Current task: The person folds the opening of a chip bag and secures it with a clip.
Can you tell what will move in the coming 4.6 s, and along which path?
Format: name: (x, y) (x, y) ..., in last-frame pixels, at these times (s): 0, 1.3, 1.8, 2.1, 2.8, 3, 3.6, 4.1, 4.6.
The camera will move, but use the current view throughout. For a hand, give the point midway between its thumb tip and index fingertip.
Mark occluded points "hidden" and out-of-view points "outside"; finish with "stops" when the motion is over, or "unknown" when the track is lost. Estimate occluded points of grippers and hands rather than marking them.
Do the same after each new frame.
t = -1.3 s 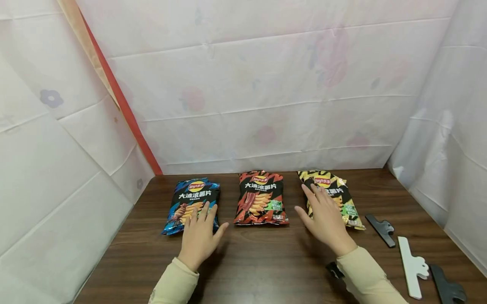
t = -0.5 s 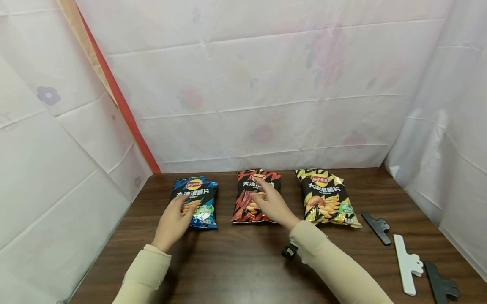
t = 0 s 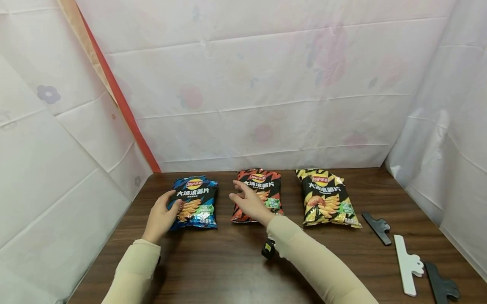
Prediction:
blue Lay's chip bag: (192, 202) (192, 202) (192, 203) (192, 202) (193, 205) (193, 206) (193, 209) (196, 210) (200, 212)
left hand: (169, 195) (166, 199) (167, 200) (167, 201) (168, 203) (168, 204) (167, 207) (168, 211) (174, 214)
right hand: (224, 188) (206, 199) (205, 201) (205, 201) (206, 203) (208, 203) (207, 207) (208, 209) (215, 211)

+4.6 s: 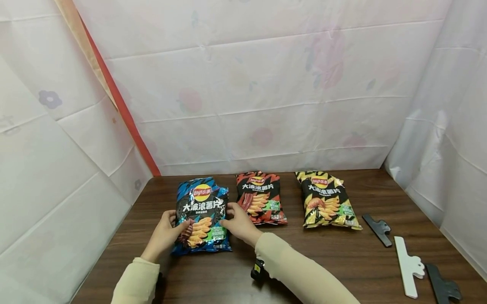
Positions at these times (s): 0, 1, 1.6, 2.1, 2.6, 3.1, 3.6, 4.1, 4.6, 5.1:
blue Lay's chip bag: (201, 215) (211, 220) (218, 224) (224, 225) (232, 227) (241, 230) (252, 230) (260, 230) (264, 231) (267, 230)
left hand: (175, 217) (184, 220) (191, 222) (197, 224) (205, 225) (214, 226) (224, 227) (232, 227) (237, 227) (238, 227)
right hand: (216, 214) (226, 216) (234, 217) (240, 218) (249, 220) (259, 221) (271, 222) (279, 223) (284, 221) (290, 213)

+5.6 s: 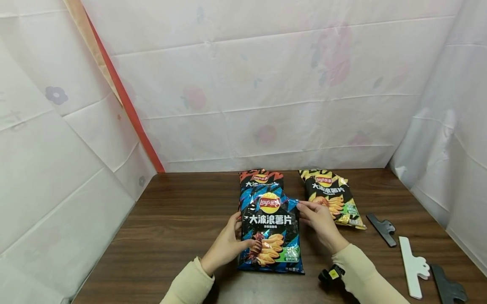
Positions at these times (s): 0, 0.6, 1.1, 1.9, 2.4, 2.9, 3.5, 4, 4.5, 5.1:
left hand: (242, 225) (242, 225) (239, 222) (235, 192) (250, 178) (267, 178) (267, 185) stops

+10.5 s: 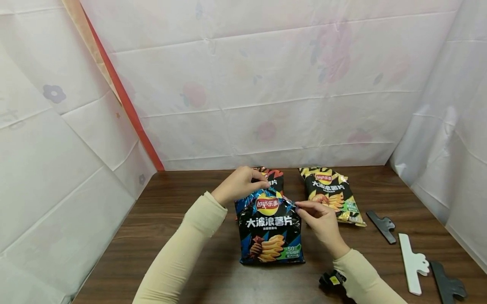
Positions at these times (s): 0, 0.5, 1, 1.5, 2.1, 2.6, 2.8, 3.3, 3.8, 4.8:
right hand: (291, 207) (295, 202) (287, 204) (287, 207) (287, 209) (285, 210) (285, 210) (286, 210) (288, 208) (342, 185)

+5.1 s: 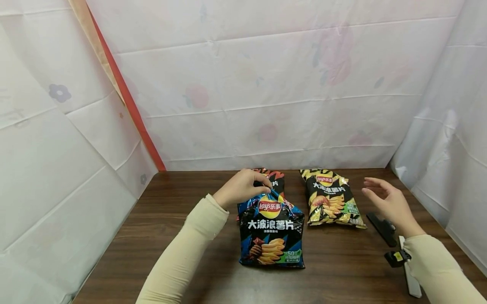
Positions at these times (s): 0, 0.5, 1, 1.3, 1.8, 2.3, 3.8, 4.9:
dark gray bag clip: (383, 229) (383, 229) (383, 229) (383, 229) (383, 229) (384, 229) (383, 228) (379, 217)
right hand: (359, 185) (368, 190) (372, 206) (372, 211) (372, 216) (375, 222) (376, 221) (374, 210)

